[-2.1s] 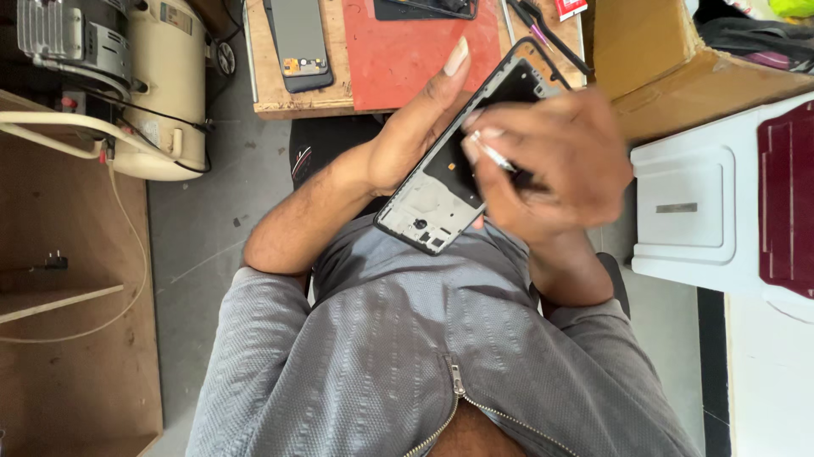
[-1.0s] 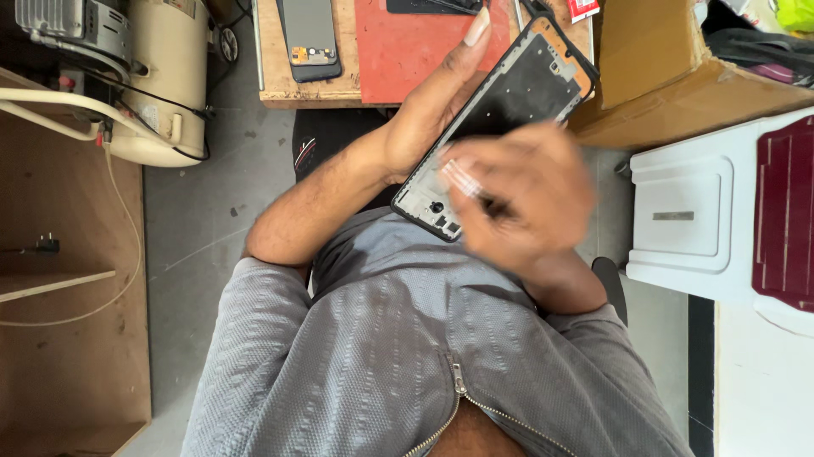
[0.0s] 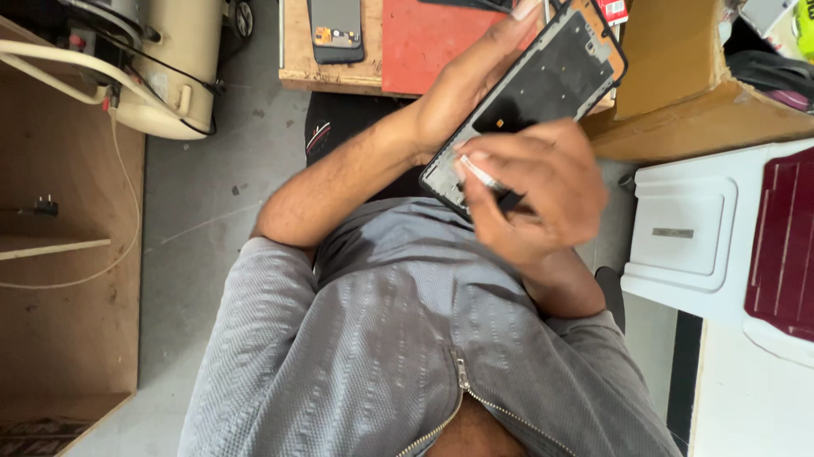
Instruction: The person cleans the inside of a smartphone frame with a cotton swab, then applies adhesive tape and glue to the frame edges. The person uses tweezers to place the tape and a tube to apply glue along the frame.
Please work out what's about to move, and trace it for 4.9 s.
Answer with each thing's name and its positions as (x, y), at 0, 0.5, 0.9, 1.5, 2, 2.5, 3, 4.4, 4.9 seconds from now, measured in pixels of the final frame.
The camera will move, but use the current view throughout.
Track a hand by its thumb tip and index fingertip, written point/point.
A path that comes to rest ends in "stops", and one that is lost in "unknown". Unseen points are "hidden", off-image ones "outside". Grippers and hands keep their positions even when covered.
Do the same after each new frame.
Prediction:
small blade tool with white handle: (480, 173) (488, 189) (465, 196) (463, 171) (453, 172) (485, 151) (463, 196) (483, 178) (487, 177)
left hand: (523, 4)/(585, 42) (519, 25)/(576, 50) (520, 23)/(570, 28) (524, 28)/(575, 49) (522, 26)/(574, 46) (509, 29)/(548, 16) (519, 19)/(574, 42) (522, 32)/(578, 40) (522, 28)/(578, 28)
right hand: (458, 158)/(482, 163) (468, 177)/(477, 175) (452, 179)/(455, 178) (446, 164)/(463, 155) (433, 165)/(454, 158) (463, 137)/(486, 139) (445, 178)/(460, 174) (466, 158)/(483, 155) (468, 158)/(484, 160)

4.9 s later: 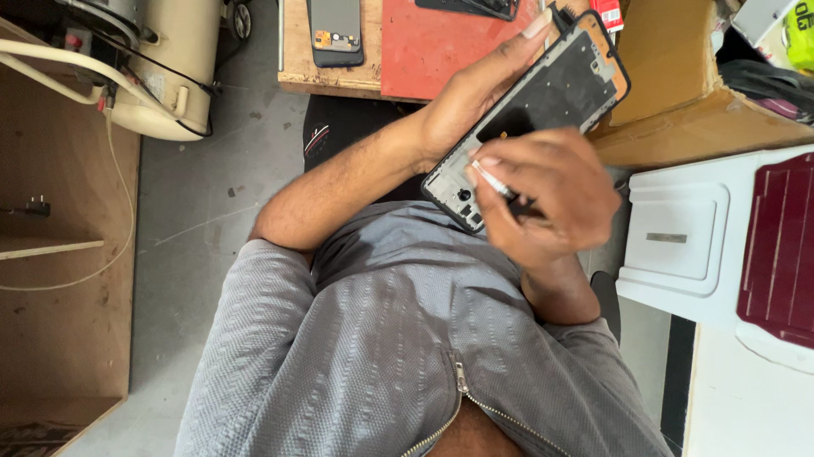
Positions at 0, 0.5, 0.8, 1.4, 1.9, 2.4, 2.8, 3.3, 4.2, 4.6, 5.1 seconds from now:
smartphone frame: (525, 122) (525, 117) (526, 124) (527, 123) (527, 115) (530, 114) (526, 111) (525, 104) (527, 105) (524, 109) (524, 112)
small blade tool with white handle: (490, 179) (493, 176) (494, 177) (487, 184) (479, 181) (468, 204) (523, 194) (481, 240) (466, 246) (512, 204) (460, 257)
left hand: (525, 32)/(579, 33) (521, 29)/(575, 38) (524, 33)/(573, 43) (530, 30)/(584, 59) (537, 31)/(588, 72) (534, 38)/(577, 70) (535, 32)/(584, 72) (537, 13)/(581, 90) (533, 24)/(571, 92) (524, 28)/(572, 68) (529, 40)/(568, 97)
right hand: (471, 159)/(488, 162) (474, 156)/(492, 163) (479, 163)/(497, 170) (467, 163)/(487, 171) (462, 168)/(482, 171) (476, 202)/(458, 192) (499, 188)/(505, 172) (448, 232)/(461, 217) (438, 225)/(457, 223) (491, 182)/(491, 168) (434, 232)/(455, 220)

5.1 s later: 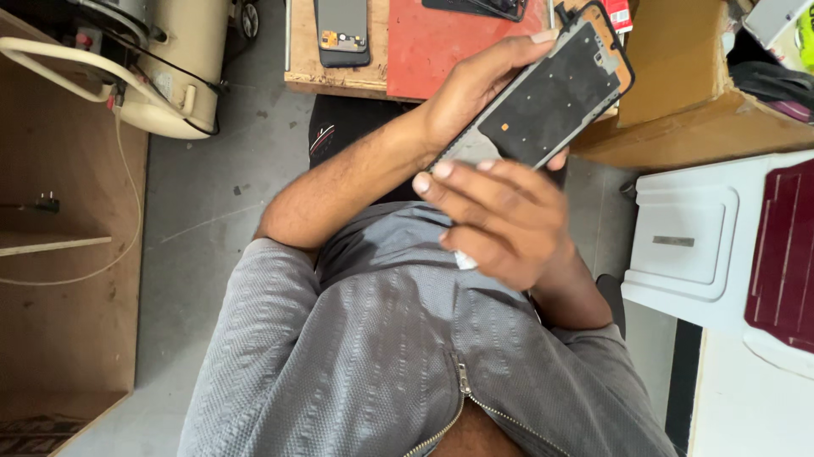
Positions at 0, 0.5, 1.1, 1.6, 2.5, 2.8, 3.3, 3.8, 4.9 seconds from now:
smartphone frame: (530, 113) (531, 112) (531, 115) (532, 117) (531, 113) (535, 123) (533, 125) (533, 125) (534, 133)
small blade tool with white handle: (464, 258) (574, 197) (498, 147) (471, 158) (522, 115) (620, 108) (513, 156) (500, 133) (563, 119)
left hand: (537, 40)/(575, 98) (542, 39)/(585, 92) (542, 47)/(583, 70) (543, 44)/(584, 70) (544, 34)/(570, 108) (548, 27)/(601, 88) (534, 42)/(582, 74) (532, 42)/(582, 60) (522, 49)/(558, 32)
right hand: (438, 233)/(460, 220) (522, 176)/(533, 180) (472, 139)/(498, 133) (452, 156)/(482, 148) (496, 111)/(523, 111) (593, 96)/(622, 94) (501, 150)/(516, 144) (481, 135)/(500, 113) (541, 116)/(571, 107)

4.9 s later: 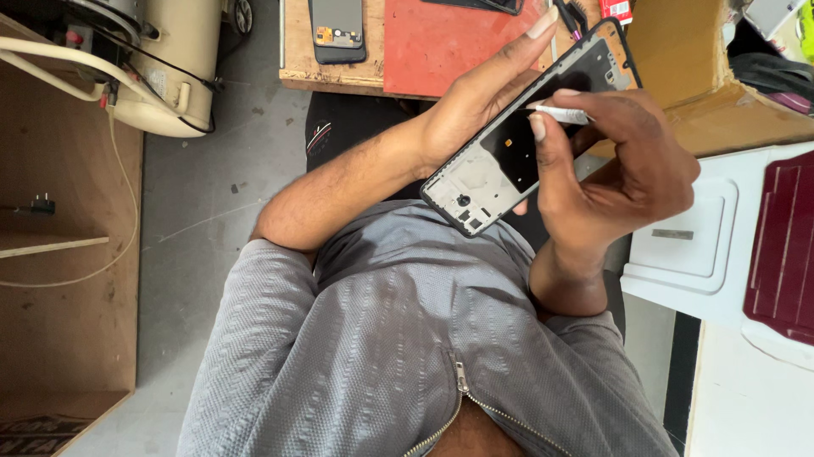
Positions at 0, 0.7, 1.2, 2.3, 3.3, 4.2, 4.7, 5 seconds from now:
small blade tool with white handle: (560, 113) (544, 126) (533, 155) (510, 174) (498, 183) (541, 126) (501, 130) (527, 104)
left hand: (517, 41)/(555, 22) (514, 42)/(552, 24) (513, 49)/(570, 53) (518, 40)/(558, 25) (518, 40)/(567, 42) (515, 52)/(557, 31) (505, 29)/(517, 2) (513, 29)/(535, 4)
right hand: (537, 111)/(568, 100) (524, 115)/(552, 112) (518, 138)/(540, 135) (496, 154)/(514, 156) (482, 159)/(497, 159) (521, 146)/(510, 131) (468, 134)/(477, 130) (502, 130)/(498, 124)

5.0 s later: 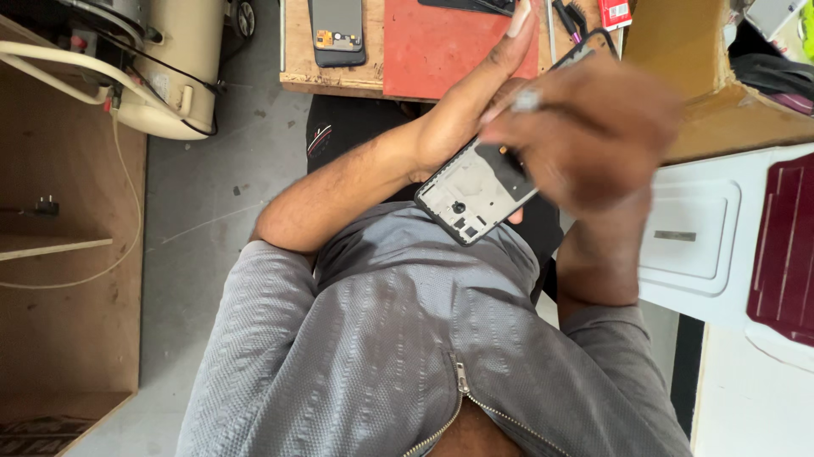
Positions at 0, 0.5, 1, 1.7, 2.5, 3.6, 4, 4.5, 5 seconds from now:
smartphone frame: (523, 137) (520, 141) (515, 147) (513, 155) (514, 160) (511, 162) (509, 166) stops
small blade tool with white handle: (524, 102) (493, 129) (502, 129) (613, 67) (668, 62) (589, 142) (585, 147) (578, 155) (593, 151)
left hand: (510, 26)/(533, 1) (505, 6)/(580, 95) (493, 18)/(564, 122) (494, 48)/(572, 112) (520, 38)/(585, 156) (509, 29)/(595, 119) (496, 45)/(575, 98) (492, 59)/(565, 89) (507, 65)/(592, 116)
right hand: (499, 128)/(495, 121) (477, 137)/(472, 128) (482, 160)/(495, 155) (543, 93)/(562, 83) (596, 83)/(625, 77) (562, 118)/(594, 123) (557, 129)/(587, 134) (549, 131)/(580, 139) (564, 123)/(591, 133)

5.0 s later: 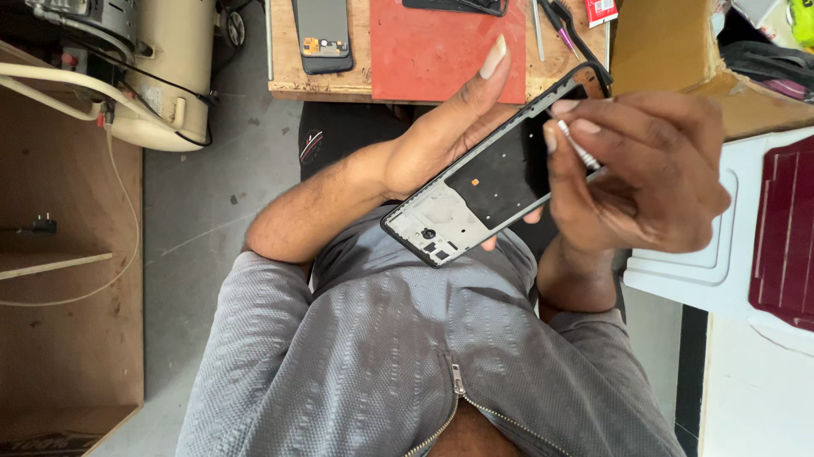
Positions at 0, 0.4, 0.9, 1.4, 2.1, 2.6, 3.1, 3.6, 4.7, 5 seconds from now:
smartphone frame: (500, 165) (497, 167) (498, 162) (500, 158) (543, 106) (534, 114) (530, 115) (535, 117) (467, 66) (463, 63)
small blade tool with white handle: (576, 145) (622, 110) (575, 136) (640, 91) (664, 119) (671, 129) (688, 138) (653, 172) (587, 194) (567, 222)
left hand: (485, 62)/(578, 109) (490, 51)/(564, 162) (484, 42)/(560, 138) (494, 46)/(568, 154) (479, 48)/(568, 62) (457, 46)/(566, 62) (447, 40)/(571, 59) (456, 50)/(566, 64) (381, 3)/(499, 22) (369, 5)/(493, 5)
right hand: (546, 117)/(573, 127) (596, 81)/(627, 90) (558, 110)/(584, 114) (599, 66)/(631, 74) (642, 109)/(669, 93) (658, 124)/(675, 106) (670, 139)/(702, 116) (608, 155)/(666, 130) (574, 196)/(579, 166) (552, 219)/(559, 200)

